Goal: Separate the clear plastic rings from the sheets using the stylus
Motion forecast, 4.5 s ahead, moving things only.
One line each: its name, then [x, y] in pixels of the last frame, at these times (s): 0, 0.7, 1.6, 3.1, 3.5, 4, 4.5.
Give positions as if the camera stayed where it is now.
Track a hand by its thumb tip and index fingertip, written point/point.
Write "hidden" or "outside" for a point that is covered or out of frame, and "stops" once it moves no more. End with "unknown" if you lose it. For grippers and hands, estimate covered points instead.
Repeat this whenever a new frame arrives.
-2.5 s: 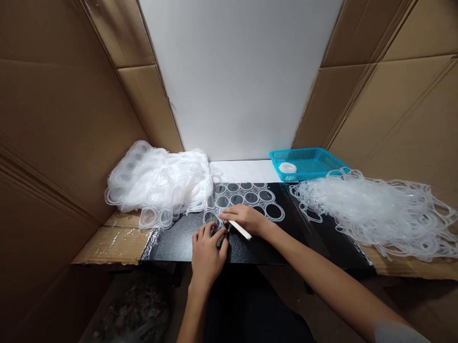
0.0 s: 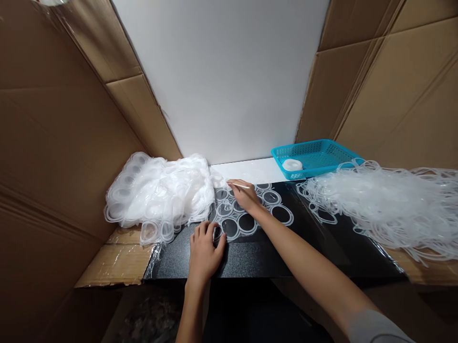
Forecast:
white stylus: [240, 186] [232, 192] hidden [237, 191] [257, 192] [251, 186] [252, 186]
wad of clear plastic trimmings: [226, 186] [221, 208] hidden [227, 188] [240, 198] stops
left hand: [222, 234]/[221, 228] [222, 234]/[220, 227] [233, 233]/[231, 220] [236, 231]/[229, 219] [236, 230]/[232, 214] [245, 231]/[247, 216] [245, 229]/[247, 214]
right hand: [229, 184]/[223, 184] [222, 208]/[221, 208] unknown

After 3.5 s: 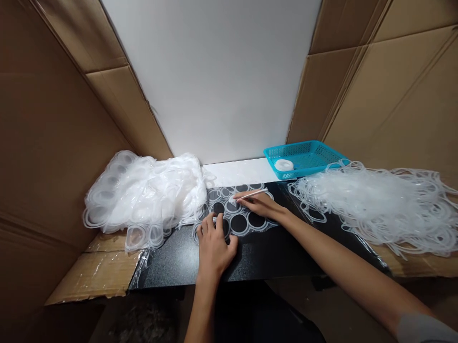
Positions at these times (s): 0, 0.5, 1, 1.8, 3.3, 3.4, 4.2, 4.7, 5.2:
white stylus: [251, 193] [245, 187] [246, 187] [248, 193] [269, 190] [268, 191] [265, 203] [271, 190] [280, 180]
wad of clear plastic trimmings: [233, 199] [231, 204] [232, 202] [232, 204] [246, 199] [246, 198] [245, 197] [259, 180] [263, 192]
left hand: [229, 233]/[225, 216] [239, 233]/[241, 217] [239, 231]/[241, 215] [240, 231]/[243, 215] [245, 225]/[251, 215] [249, 222]/[254, 211] [250, 221]/[249, 208] [250, 221]/[250, 209] [255, 222]/[259, 211]
right hand: [237, 200]/[232, 201] [234, 201]/[233, 204] [234, 203]/[233, 204] [236, 206]/[234, 208] [252, 201]/[255, 202] [252, 202]/[254, 202] [251, 201]/[242, 202] [263, 180]/[254, 179] [266, 190]/[267, 190]

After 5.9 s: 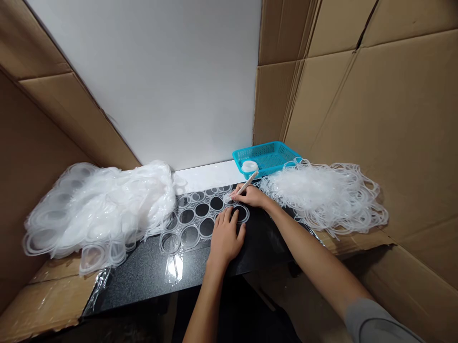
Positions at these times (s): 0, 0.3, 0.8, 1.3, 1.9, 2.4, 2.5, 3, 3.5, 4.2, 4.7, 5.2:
white stylus: [246, 184] [246, 184] [246, 185] [241, 193] [245, 185] [245, 186] [243, 189] [233, 194] [228, 186] [225, 186] [216, 174] [200, 189]
clear plastic ring sheet: [206, 215] [206, 215] [207, 216] [205, 218] [206, 216] [206, 216] [206, 217] [204, 217] [203, 217] [201, 218] [199, 220] [198, 221]
wad of clear plastic trimmings: [228, 197] [228, 197] [228, 198] [226, 198] [228, 198] [228, 199] [226, 200] [225, 185] [216, 185] [214, 192] [202, 182] [187, 202]
right hand: [231, 198]/[234, 197] [231, 198]/[234, 198] [232, 198]/[234, 199] [228, 198]/[225, 200] [229, 198]/[230, 199] [230, 199]/[230, 201] [229, 200]/[227, 202] [227, 189]/[223, 189] [215, 188]/[214, 189] [216, 191]/[214, 195] [202, 182]/[199, 185] [189, 203]/[189, 205]

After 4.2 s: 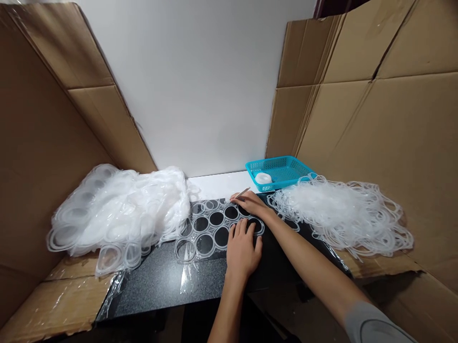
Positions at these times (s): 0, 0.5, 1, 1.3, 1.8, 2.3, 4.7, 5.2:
white stylus: [240, 194] [233, 183] [216, 196] [215, 201] [260, 179] [350, 191] [286, 211] [282, 213]
clear plastic ring sheet: [220, 225] [218, 226] [216, 227] [216, 228] [216, 224] [216, 224] [224, 239] [225, 237]
wad of clear plastic trimmings: [229, 200] [219, 189] [203, 208] [202, 208] [237, 172] [331, 189] hidden hidden
left hand: [258, 236]/[255, 223] [258, 237]/[256, 225] [258, 238]/[256, 225] [258, 239]/[255, 226] [256, 238]/[255, 224] [254, 231]/[253, 220] [252, 234]/[253, 228] [268, 251]/[268, 235]
right hand: [232, 199]/[229, 202] [219, 189]/[216, 192] [205, 208]/[204, 211] [204, 210]/[203, 213] [242, 175]/[238, 172] [335, 188]/[325, 191] [260, 207]/[256, 216] [264, 213]/[259, 215]

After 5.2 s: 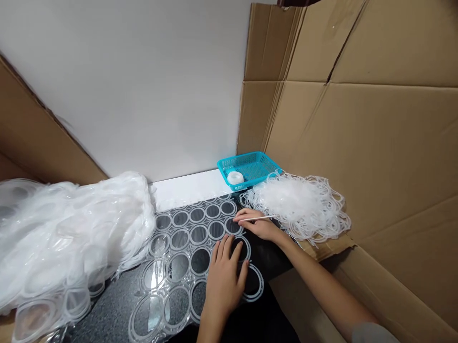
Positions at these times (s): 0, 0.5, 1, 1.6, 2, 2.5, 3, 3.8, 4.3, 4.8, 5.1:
white stylus: [255, 218] [252, 212] [253, 215] [252, 221] [253, 219] [245, 251] [252, 217] [254, 220] [246, 233] [250, 221] [256, 232]
right hand: [238, 221]/[234, 222] [238, 223]/[237, 228] [238, 227]/[236, 229] [237, 229]/[233, 233] [237, 229]/[234, 232] [241, 232]/[228, 229] [236, 230]/[234, 230] [237, 230]/[234, 233] [233, 233]/[228, 236] [234, 229]/[232, 234] [239, 234]/[233, 235]

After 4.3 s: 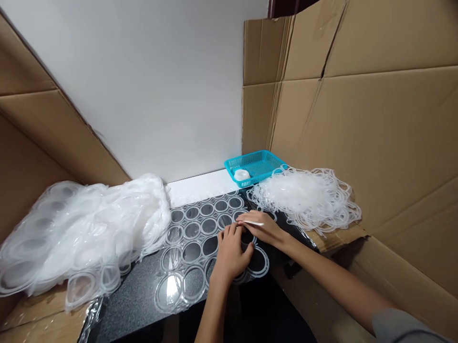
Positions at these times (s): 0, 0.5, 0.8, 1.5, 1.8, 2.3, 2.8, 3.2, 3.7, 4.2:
white stylus: [251, 223] [254, 211] [261, 222] [235, 189] [239, 189] [260, 189] [252, 217] [254, 214] [258, 208] [261, 205]
left hand: [250, 242]/[249, 231] [251, 245]/[250, 231] [254, 242]/[253, 230] [249, 242]/[251, 234] [249, 242]/[252, 234] [236, 208]/[236, 208] [234, 210]/[238, 209] stops
right hand: [239, 222]/[235, 226] [240, 219]/[239, 224] [245, 223]/[240, 225] [229, 185]/[227, 186] [233, 189]/[229, 191] [241, 193]/[236, 197] [235, 210]/[232, 204] [243, 202]/[242, 205] [247, 200]/[248, 204] [252, 195]/[253, 199]

